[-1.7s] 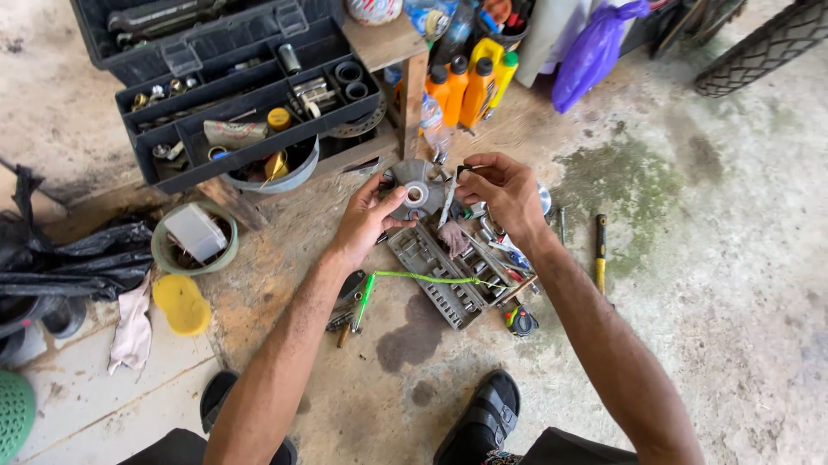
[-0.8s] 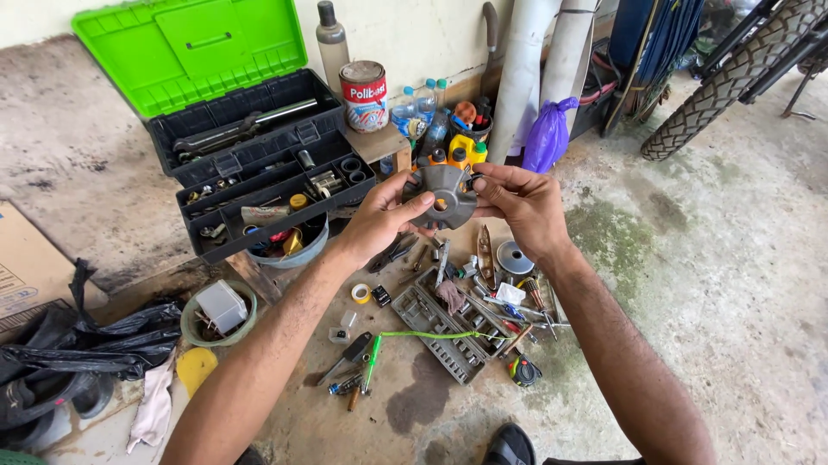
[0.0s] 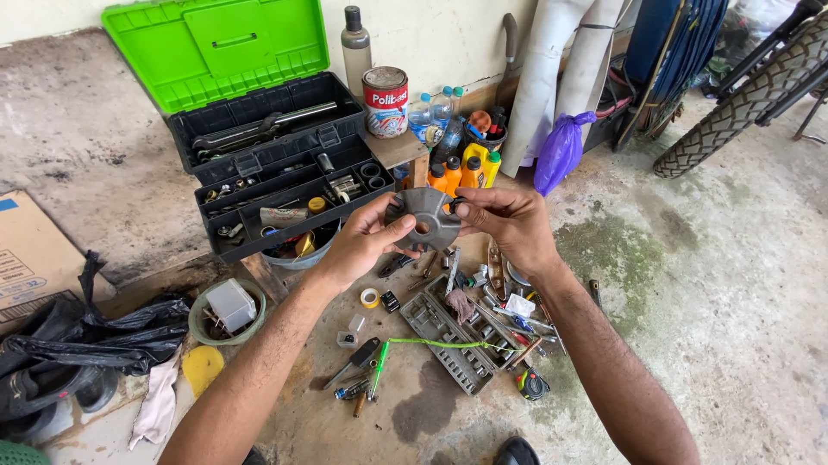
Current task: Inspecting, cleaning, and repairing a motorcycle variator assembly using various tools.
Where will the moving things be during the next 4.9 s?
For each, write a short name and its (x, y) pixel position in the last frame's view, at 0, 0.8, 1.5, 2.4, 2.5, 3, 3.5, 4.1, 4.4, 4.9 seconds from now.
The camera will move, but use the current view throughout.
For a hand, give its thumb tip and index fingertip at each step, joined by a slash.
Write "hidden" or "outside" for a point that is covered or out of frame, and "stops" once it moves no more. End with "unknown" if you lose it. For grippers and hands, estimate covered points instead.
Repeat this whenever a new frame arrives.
grey metal variator ramp plate: (423, 221) (422, 226) (425, 221) (429, 241) (427, 246) (426, 287) (431, 296) (431, 277) (420, 262) (413, 267)
pinkish-brown rag: (459, 304) (459, 304) (459, 304) (459, 304) (459, 304) (453, 291) (452, 302) (459, 258) (440, 245) (423, 269)
left hand: (409, 218)/(421, 210) (411, 224)/(423, 213) (409, 222)/(407, 201) (408, 222)/(437, 236) (407, 227)/(434, 241) (415, 273)/(433, 282) (419, 285)/(436, 293) (415, 265)/(435, 270) (406, 248)/(432, 256) (394, 256)/(423, 260)
right hand: (465, 210)/(458, 194) (453, 222)/(451, 204) (452, 218)/(442, 208) (467, 229)/(469, 223) (469, 241)/(471, 236) (451, 301)/(454, 289) (458, 307)/(457, 292) (466, 261)/(462, 248) (435, 264)/(442, 239) (439, 285)/(425, 263)

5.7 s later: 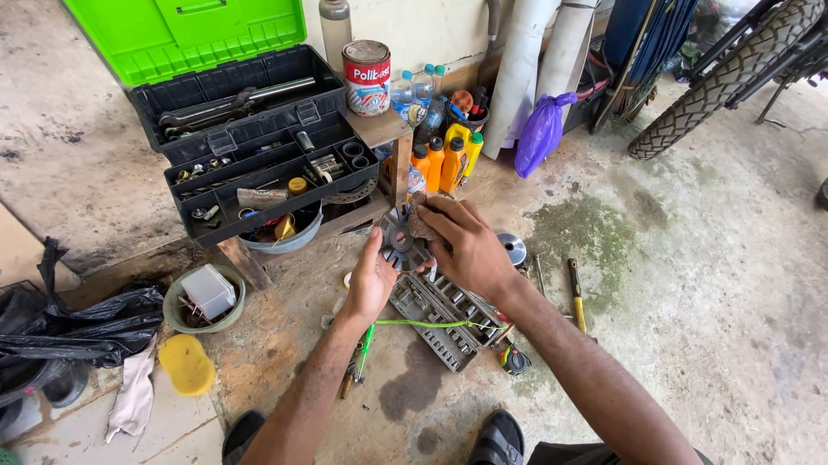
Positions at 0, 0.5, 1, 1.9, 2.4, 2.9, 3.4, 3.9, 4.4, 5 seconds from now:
grey metal variator ramp plate: (402, 238) (394, 242) (376, 234) (364, 229) (384, 241) (399, 243) (389, 249) (393, 253) (402, 254) (409, 262)
pinkish-brown rag: (423, 220) (397, 252) (395, 251) (387, 257) (394, 256) (407, 257) (401, 265) (406, 261) (446, 232) (435, 247)
left hand: (375, 231)/(411, 231) (369, 239)/(400, 226) (346, 246)/(385, 229) (339, 243)/(380, 229) (359, 252)/(384, 219) (378, 259)/(392, 223) (363, 255)/(387, 225) (371, 253)/(407, 240) (368, 250)/(407, 231) (384, 261)/(403, 231)
right hand: (435, 242)/(423, 208) (410, 270)/(391, 243) (394, 282)/(386, 250) (398, 280)/(383, 244) (406, 267)/(396, 240) (401, 265)/(404, 246) (420, 271)/(397, 266) (419, 271)/(401, 251) (454, 236)/(442, 224) (446, 241)/(430, 233)

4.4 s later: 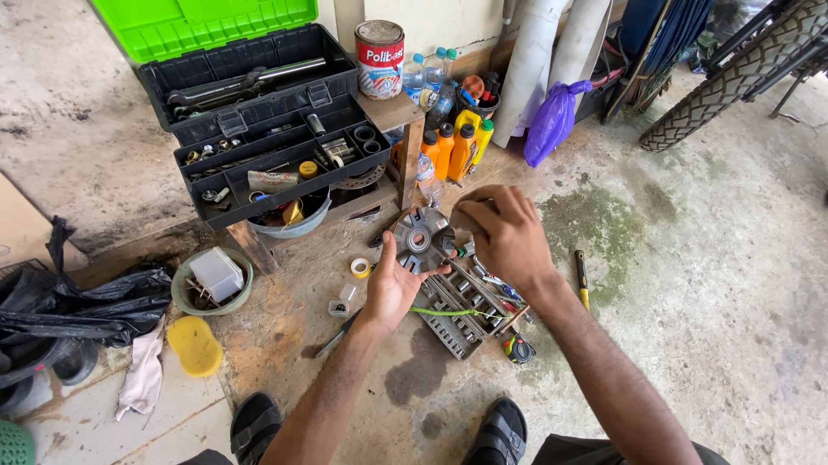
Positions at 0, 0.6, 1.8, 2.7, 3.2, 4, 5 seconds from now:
grey metal variator ramp plate: (419, 239) (426, 247) (409, 253) (401, 233) (402, 237) (406, 256) (409, 249)
pinkish-brown rag: (466, 217) (455, 231) (420, 249) (417, 245) (436, 230) (424, 229) (448, 226)
left hand: (386, 234)/(425, 216) (402, 245)/(420, 215) (393, 235)/(421, 237) (367, 234)/(386, 227) (370, 233)/(379, 231) (389, 239)/(427, 239) (379, 233)/(386, 227)
right hand: (473, 222)/(461, 209) (465, 226)/(450, 218) (419, 281)/(411, 248) (421, 281)/(407, 271) (455, 257)/(434, 239) (419, 279)/(404, 261) (467, 240)/(447, 233)

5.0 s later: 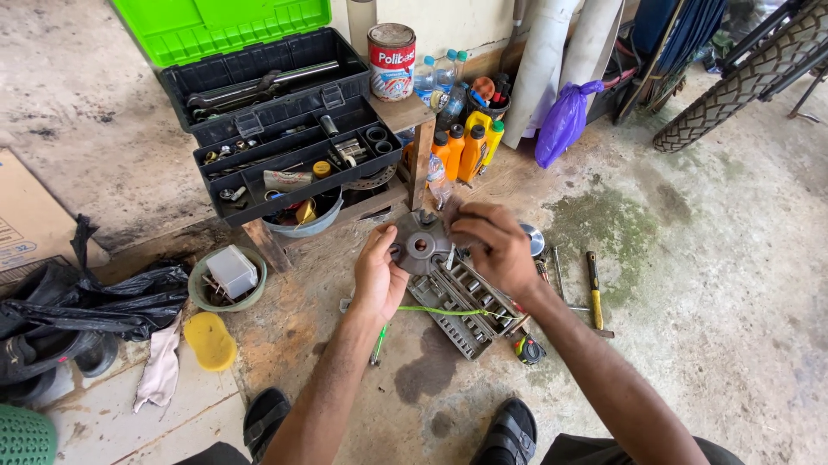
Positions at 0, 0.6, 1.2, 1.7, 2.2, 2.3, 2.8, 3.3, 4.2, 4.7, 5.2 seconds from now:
grey metal variator ramp plate: (419, 244) (404, 217) (378, 177) (345, 136) (324, 88) (320, 82) (311, 64) (317, 74) (323, 94) stops
pinkish-brown rag: (458, 222) (473, 190) (433, 162) (394, 124) (385, 115) (384, 115) (396, 119) stops
left hand: (390, 229)/(397, 223) (377, 190)/(382, 189) (360, 144)/(367, 147) (331, 109)/(336, 113) (308, 63)/(313, 67) (304, 58)/(309, 64) (297, 53)/(304, 54) (306, 67)/(314, 69) (307, 95)/(309, 93) (311, 110)/(308, 110) (313, 113)/(308, 106)
right hand: (477, 236)/(457, 229) (479, 219)/(470, 187) (444, 170)/(437, 152) (398, 119)/(394, 110) (384, 107)/(383, 98) (378, 93)/(375, 80) (310, 84)/(296, 28) (316, 91)/(304, 42) (340, 104)/(315, 74) (340, 104)/(326, 84) (336, 109)/(322, 82)

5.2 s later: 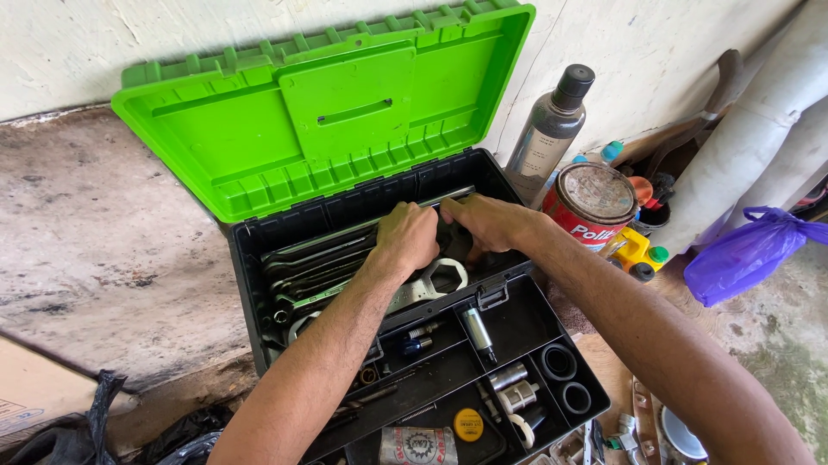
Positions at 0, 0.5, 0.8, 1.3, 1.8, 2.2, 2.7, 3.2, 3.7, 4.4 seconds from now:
grey metal variator ramp plate: (452, 238) (453, 235) (454, 232) (467, 231) (454, 239) stops
left hand: (424, 247)/(418, 235) (424, 249)/(422, 241) (423, 244)/(422, 238) (448, 237)/(448, 222) (459, 266)/(459, 249) (474, 312)/(472, 292) (537, 413)/(531, 386) outside outside outside
right hand: (469, 265)/(451, 218) (465, 265)/(445, 212) (468, 264)/(444, 211) (492, 255)/(472, 206) (520, 283)/(505, 233) (552, 334)/(534, 278) (658, 452)/(640, 389) outside outside outside

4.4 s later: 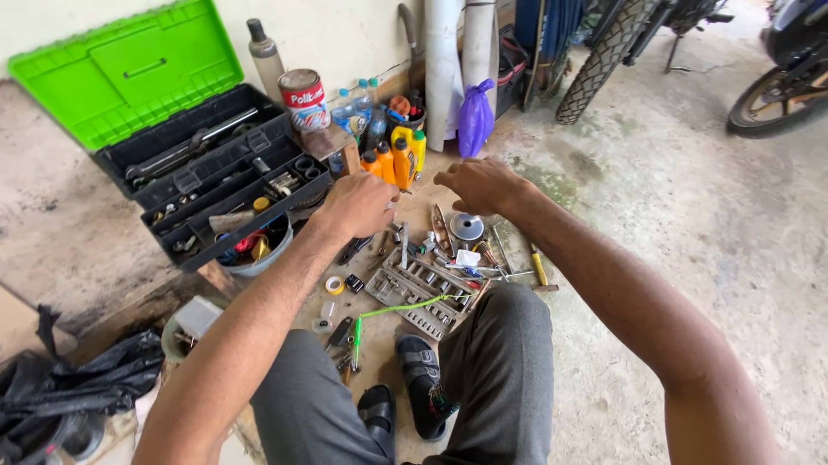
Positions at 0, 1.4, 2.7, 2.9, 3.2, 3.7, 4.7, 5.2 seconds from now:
round silver variator pulley: (467, 225) (467, 225) (466, 231) (464, 222) (456, 193) (430, 172) (282, 165) (282, 162)
left hand: (392, 213)/(392, 200) (450, 219)/(450, 216) (442, 239)/(441, 238) (441, 231)/(441, 230) (447, 198)/(441, 192) (422, 176)/(424, 172) (282, 171)/(271, 162) (282, 168)/(271, 162)
right hand: (452, 209)/(436, 179) (483, 225)/(478, 210) (463, 251)/(467, 236) (462, 241)/(465, 226) (465, 194)/(463, 199) (456, 161)/(436, 167) (312, 154)/(306, 139) (325, 168)/(310, 151)

